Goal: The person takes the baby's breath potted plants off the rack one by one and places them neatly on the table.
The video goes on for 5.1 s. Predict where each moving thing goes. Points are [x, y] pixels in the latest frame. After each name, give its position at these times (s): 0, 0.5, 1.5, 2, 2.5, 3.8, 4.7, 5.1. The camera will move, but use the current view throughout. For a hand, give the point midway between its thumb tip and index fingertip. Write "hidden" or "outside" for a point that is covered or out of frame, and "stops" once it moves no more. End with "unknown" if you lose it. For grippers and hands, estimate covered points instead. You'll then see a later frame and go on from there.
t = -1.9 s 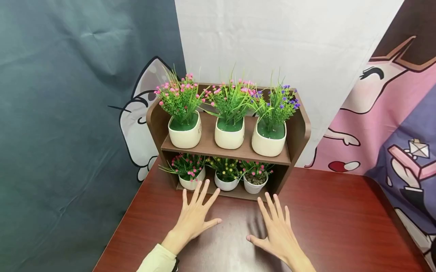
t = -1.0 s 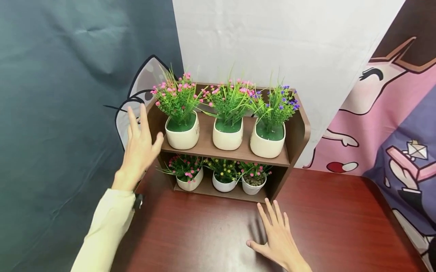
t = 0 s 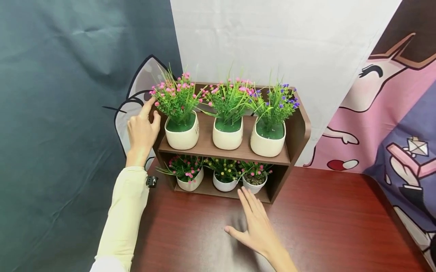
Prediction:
pink baby's breath in cream oblong pot: [181, 117] [181, 117] [180, 116] [179, 115] [181, 121] [183, 147] [215, 204] [233, 213]
right hand: [233, 211] [200, 178] [179, 126] [181, 126] [182, 133] [186, 162] [220, 219] [238, 228]

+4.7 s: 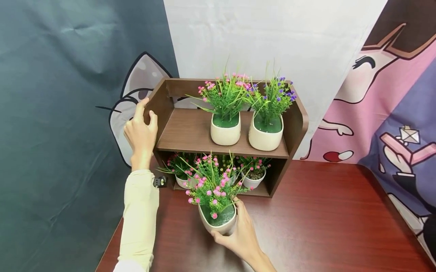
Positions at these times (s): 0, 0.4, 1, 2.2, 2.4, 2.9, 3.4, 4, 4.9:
pink baby's breath in cream oblong pot: [216, 201] [235, 209] [280, 210] [300, 194] [298, 189] [295, 180] [292, 178] stops
right hand: [221, 215] [239, 223] [281, 226] [302, 210] [299, 203] [292, 192] [290, 189] [290, 189] [298, 204]

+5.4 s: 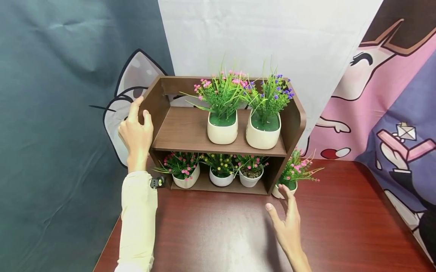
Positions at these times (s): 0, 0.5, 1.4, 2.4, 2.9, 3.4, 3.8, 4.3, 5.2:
pink baby's breath in cream oblong pot: [223, 112] [223, 112] [223, 112] [223, 112] [222, 114] [221, 117] [220, 124] [220, 132] [223, 171]
right hand: [275, 195] [237, 163] [226, 131] [223, 124] [224, 127] [224, 133] [223, 141] [222, 149] [227, 188]

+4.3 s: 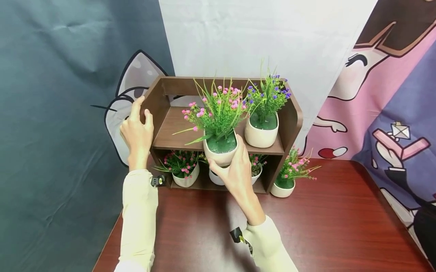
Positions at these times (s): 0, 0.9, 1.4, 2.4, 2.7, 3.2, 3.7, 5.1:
pink baby's breath in cream oblong pot: [220, 131] [223, 169] [267, 214] [341, 222] [344, 216] [332, 198] [323, 185] [311, 178]
right hand: [222, 147] [227, 185] [269, 229] [340, 239] [344, 232] [333, 215] [323, 199] [314, 189]

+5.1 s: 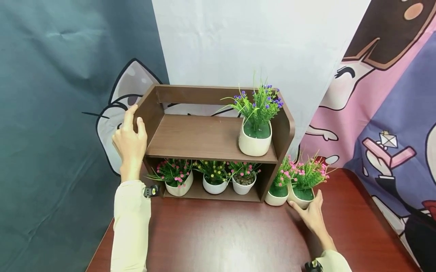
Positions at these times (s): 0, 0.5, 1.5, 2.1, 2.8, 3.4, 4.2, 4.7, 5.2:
purple baby's breath in cream oblong pot: [257, 123] [257, 123] [257, 123] [257, 121] [257, 127] [258, 136] [265, 159] [291, 201] [337, 216]
right hand: [307, 196] [311, 205] [259, 147] [255, 134] [258, 141] [259, 151] [266, 169] [293, 215] [340, 230]

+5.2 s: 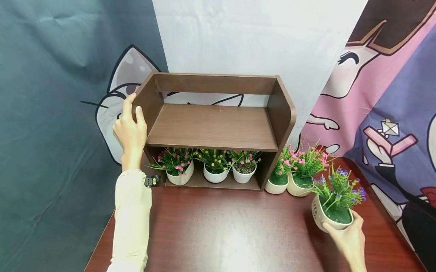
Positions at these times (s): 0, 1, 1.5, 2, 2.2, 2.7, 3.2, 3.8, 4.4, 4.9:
purple baby's breath in cream oblong pot: [336, 204] [334, 179] [328, 177] stops
pink baby's breath in round white pot: [244, 168] [244, 168] [244, 168] [244, 168] [244, 168] [244, 168] [244, 168] [244, 168] [240, 166] [240, 180]
right hand: [339, 218] [336, 192] [330, 187] [337, 189] [338, 194] [298, 207] [257, 196] [247, 176] [245, 172] [245, 191]

